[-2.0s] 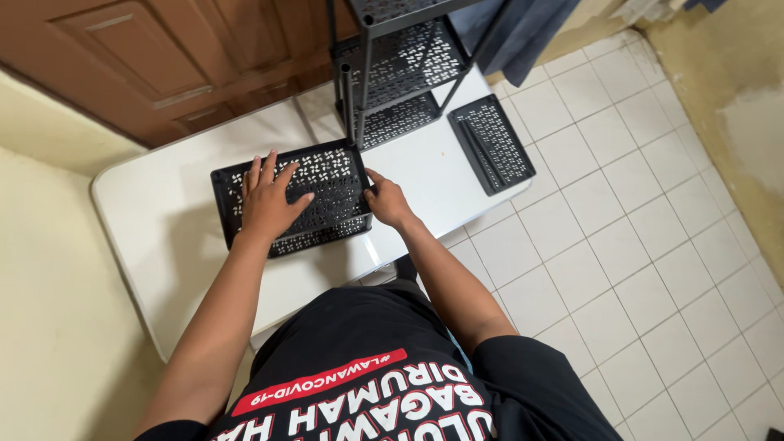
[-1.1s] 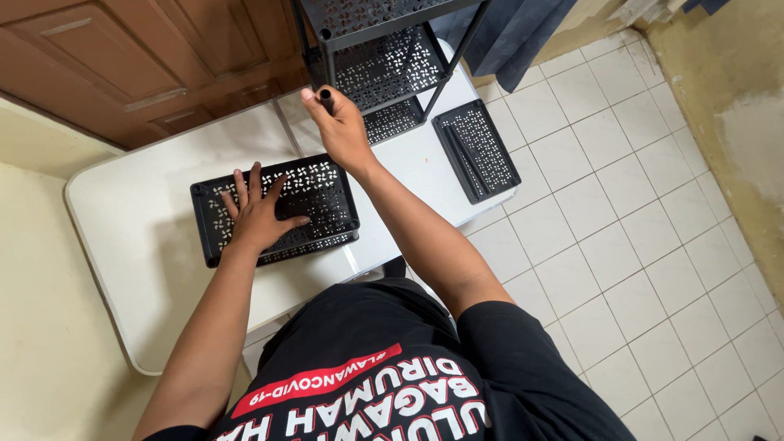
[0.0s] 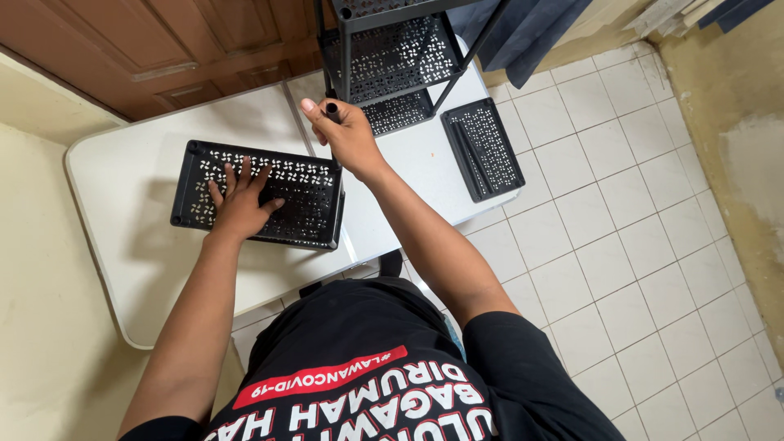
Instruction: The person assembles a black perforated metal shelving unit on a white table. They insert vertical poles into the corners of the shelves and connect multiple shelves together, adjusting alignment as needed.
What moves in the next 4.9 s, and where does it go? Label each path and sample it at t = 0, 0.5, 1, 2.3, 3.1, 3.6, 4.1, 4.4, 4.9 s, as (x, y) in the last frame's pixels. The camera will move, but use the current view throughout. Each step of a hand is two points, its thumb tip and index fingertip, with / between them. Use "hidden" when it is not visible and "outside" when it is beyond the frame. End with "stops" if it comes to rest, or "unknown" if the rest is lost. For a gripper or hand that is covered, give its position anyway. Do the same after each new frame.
black two-tier perforated shelf unit: (258, 195) (255, 194) (257, 196) (238, 204) (263, 171) (253, 170) (256, 166) (245, 166) (230, 151)
black pole: (336, 136) (335, 138) (332, 142) (306, 128) (273, 90) (271, 113) (293, 128) (319, 133) (333, 165)
left hand: (283, 202)/(268, 167) (281, 201)/(265, 170) (281, 203)/(265, 171) (271, 183)/(235, 142) (245, 154)/(239, 165) (266, 162)/(249, 143) (188, 134)/(221, 136) (209, 140)/(234, 134) (231, 143)/(232, 145)
right hand: (304, 104)/(322, 134) (305, 103)/(333, 138) (299, 118)/(332, 137) (272, 108)/(306, 136) (293, 53)/(295, 88) (309, 56)/(328, 106) (346, 70)/(357, 119) (372, 83)/(366, 118) (361, 160)/(364, 163)

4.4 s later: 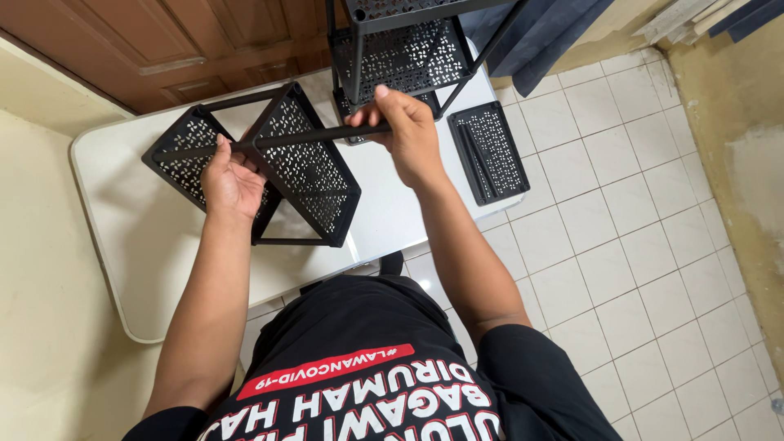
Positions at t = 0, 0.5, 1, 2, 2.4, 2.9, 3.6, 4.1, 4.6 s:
black two-tier perforated shelf unit: (252, 164) (239, 149) (239, 152) (285, 141) (302, 130) (291, 146) (247, 153) (194, 145) (185, 150)
black pole: (328, 134) (341, 166) (341, 170) (391, 171) (403, 167) (393, 178) (348, 180) (314, 189) (292, 188)
left hand: (218, 137)/(242, 133) (239, 141)/(240, 143) (242, 149)/(243, 149) (309, 148)/(292, 145) (322, 150)/(303, 148) (326, 164)/(306, 161) (275, 167)/(254, 167) (244, 166)/(220, 159) (222, 163)/(208, 156)
right hand: (383, 87)/(376, 120) (368, 163)/(370, 166) (360, 175)/(366, 177) (407, 176)/(414, 193) (422, 175)/(428, 181) (416, 181)/(426, 198) (363, 190)/(379, 190) (333, 192)/(347, 214) (306, 200)/(323, 194)

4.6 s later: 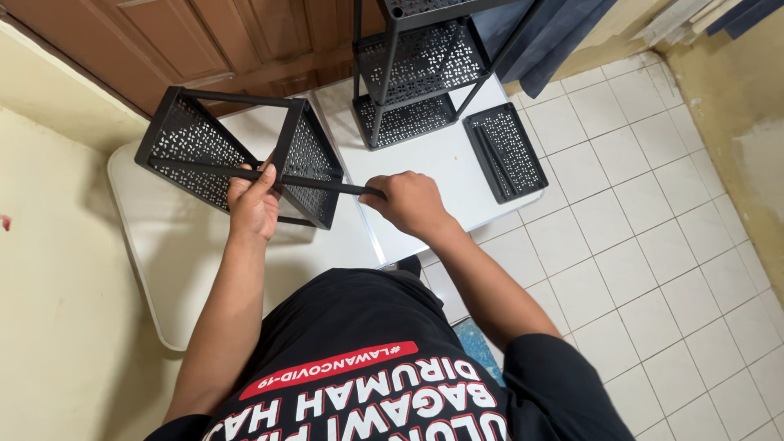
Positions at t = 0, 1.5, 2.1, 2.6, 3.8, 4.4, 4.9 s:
black two-tier perforated shelf unit: (243, 157) (251, 162) (283, 163) (327, 153) (317, 169) (280, 176) (303, 180)
black pole: (343, 187) (348, 194) (373, 174) (413, 158) (417, 169) (378, 151) (353, 136)
left hand: (272, 169)/(258, 164) (282, 173)/(269, 168) (302, 161)/(290, 166) (330, 152)/(322, 154) (339, 175)/(320, 178) (268, 168)/(266, 167) (264, 160)/(274, 158)
right hand: (358, 198)/(372, 193) (369, 200)/(387, 210) (391, 174)/(411, 190) (425, 165)/(445, 167) (437, 168)/(445, 176) (398, 165)/(409, 156) (362, 175)/(373, 164)

